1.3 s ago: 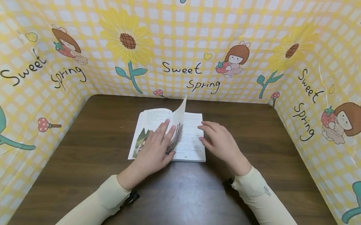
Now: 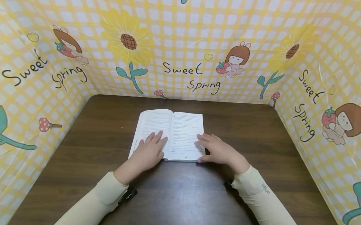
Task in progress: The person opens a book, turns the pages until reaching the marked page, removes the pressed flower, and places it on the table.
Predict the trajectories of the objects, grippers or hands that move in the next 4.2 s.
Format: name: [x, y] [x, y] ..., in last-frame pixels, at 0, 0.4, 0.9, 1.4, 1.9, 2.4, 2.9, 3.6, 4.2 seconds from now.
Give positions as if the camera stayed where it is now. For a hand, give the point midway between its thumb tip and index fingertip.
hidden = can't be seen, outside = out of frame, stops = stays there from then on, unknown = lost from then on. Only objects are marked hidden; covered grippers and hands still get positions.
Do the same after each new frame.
left hand: [159, 143] [162, 144] [164, 145] [168, 150] [168, 149] [169, 139] [163, 135] [162, 144] [161, 145]
right hand: [191, 151] [194, 156] [197, 153] [193, 146] [190, 142] [195, 132] [195, 131] [192, 144] [190, 154]

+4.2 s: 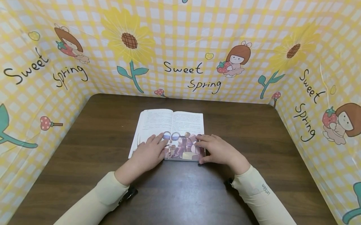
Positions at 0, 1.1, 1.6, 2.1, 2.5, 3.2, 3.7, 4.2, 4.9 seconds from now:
left hand: [161, 144] [164, 146] [170, 149] [170, 148] [165, 137] [164, 142] [162, 144] [162, 144] unknown
right hand: [191, 153] [195, 148] [194, 141] [192, 138] [195, 129] [193, 137] [192, 150] unknown

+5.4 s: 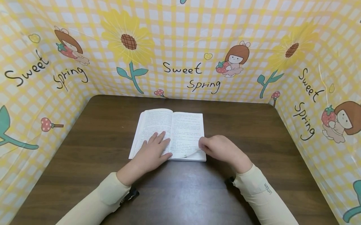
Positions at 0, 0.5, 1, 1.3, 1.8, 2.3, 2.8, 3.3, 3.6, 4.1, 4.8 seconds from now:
left hand: [165, 146] [168, 150] [168, 148] [169, 140] [162, 134] [164, 146] [161, 144] [162, 146] [162, 146] [164, 145] [170, 148]
right hand: [198, 146] [193, 140] [190, 137] [194, 131] [194, 134] [191, 147] [191, 153] [191, 154] [193, 155] [197, 150] [191, 143]

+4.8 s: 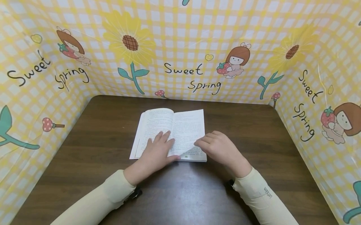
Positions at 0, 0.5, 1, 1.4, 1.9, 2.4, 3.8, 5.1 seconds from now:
left hand: [171, 149] [170, 142] [165, 137] [164, 139] [162, 142] [161, 144] [170, 151] [164, 141]
right hand: [192, 143] [193, 137] [197, 132] [195, 134] [192, 146] [192, 153] [194, 141] [193, 146]

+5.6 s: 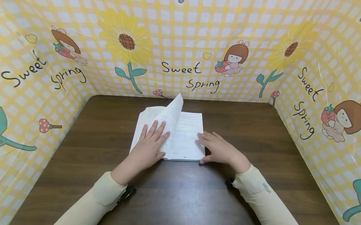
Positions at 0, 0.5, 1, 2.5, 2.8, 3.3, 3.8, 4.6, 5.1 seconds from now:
right hand: [192, 151] [192, 151] [193, 153] [192, 134] [195, 130] [194, 133] [193, 140] [190, 152] [195, 152]

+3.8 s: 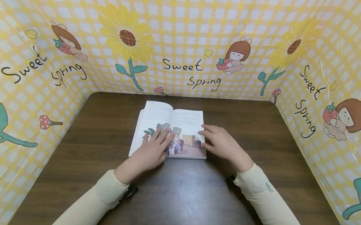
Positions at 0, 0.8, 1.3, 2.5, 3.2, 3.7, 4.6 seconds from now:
right hand: [194, 138] [191, 150] [196, 150] [190, 138] [196, 127] [197, 127] [196, 132]

